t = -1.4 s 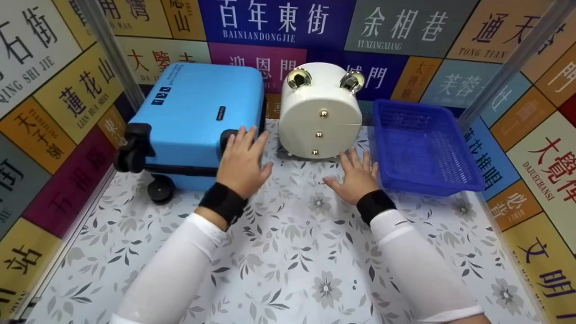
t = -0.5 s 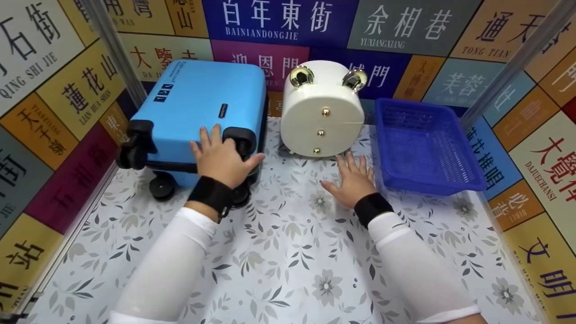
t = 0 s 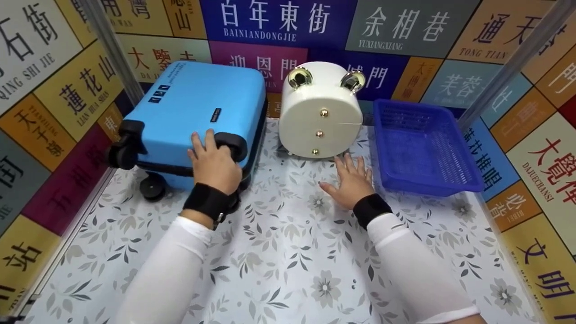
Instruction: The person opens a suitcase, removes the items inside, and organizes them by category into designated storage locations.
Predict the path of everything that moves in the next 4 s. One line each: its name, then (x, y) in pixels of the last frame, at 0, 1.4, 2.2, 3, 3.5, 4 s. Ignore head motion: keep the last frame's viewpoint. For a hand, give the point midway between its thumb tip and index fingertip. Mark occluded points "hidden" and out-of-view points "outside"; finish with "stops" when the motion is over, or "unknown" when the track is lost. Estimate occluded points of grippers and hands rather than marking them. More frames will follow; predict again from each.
blue hard-shell suitcase: (197, 121) (190, 122) (206, 132) stops
left hand: (238, 152) (208, 138) (182, 144) (172, 136) (165, 136) (198, 123)

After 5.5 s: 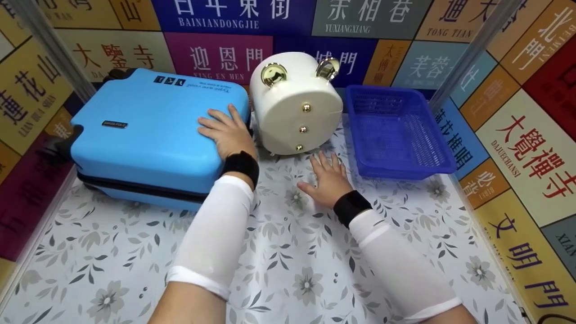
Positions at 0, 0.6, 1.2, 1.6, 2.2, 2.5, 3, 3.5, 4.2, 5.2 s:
blue hard-shell suitcase: (160, 134) (162, 133) (168, 131) (178, 132) (188, 130) (191, 130) (200, 129) (201, 129) (193, 135) (192, 138)
white alarm clock with gold bells: (296, 103) (296, 103) (296, 103) (296, 103) (317, 105) stops
left hand: (245, 115) (235, 113) (243, 116) (249, 126) (261, 124) (264, 126) (267, 142) (258, 147) (225, 169) (227, 165)

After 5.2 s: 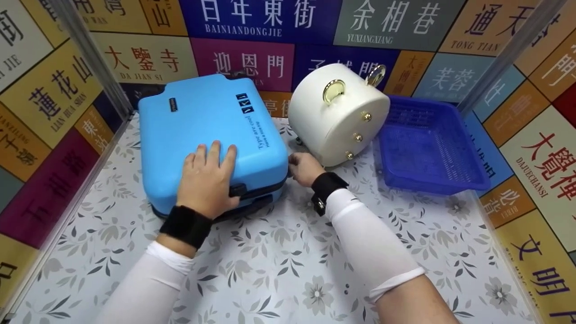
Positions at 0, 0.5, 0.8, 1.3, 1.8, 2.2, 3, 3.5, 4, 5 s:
left hand: (244, 169) (245, 169) (250, 164) (257, 158) (220, 163) (219, 164) (227, 164) (236, 164) (234, 168) (239, 181)
right hand: (292, 162) (293, 161) (298, 162) (302, 167) (304, 166) (301, 167) (292, 174) (288, 174) (291, 170) (295, 169)

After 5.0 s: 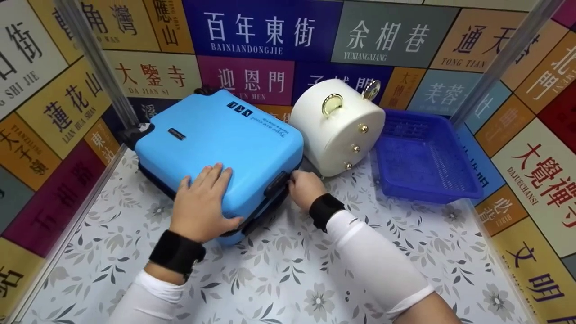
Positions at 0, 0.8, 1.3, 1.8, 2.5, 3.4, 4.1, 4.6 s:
left hand: (243, 189) (244, 192) (239, 189) (245, 188) (204, 166) (190, 163) (183, 162) (182, 163)

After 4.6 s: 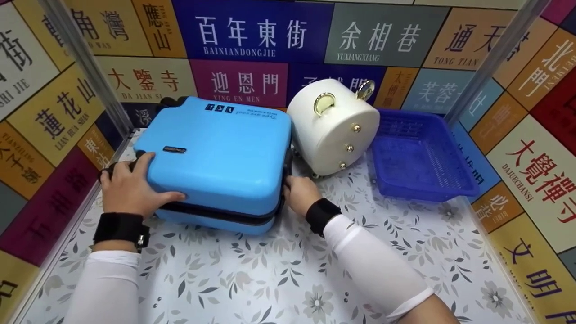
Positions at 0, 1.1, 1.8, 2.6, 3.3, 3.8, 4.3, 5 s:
left hand: (176, 168) (180, 172) (192, 170) (196, 174) (202, 179) (222, 180) (207, 179) (216, 179)
right hand: (290, 185) (295, 187) (288, 184) (285, 182) (281, 181) stops

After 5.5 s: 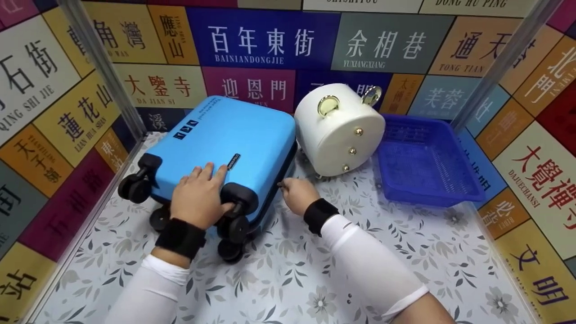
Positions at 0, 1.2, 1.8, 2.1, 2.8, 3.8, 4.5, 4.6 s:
left hand: (236, 180) (205, 173) (203, 172) (206, 171) (209, 170) (212, 169) (206, 170) (207, 170)
right hand: (285, 183) (289, 185) (288, 185) (291, 185) (295, 185) (295, 191) stops

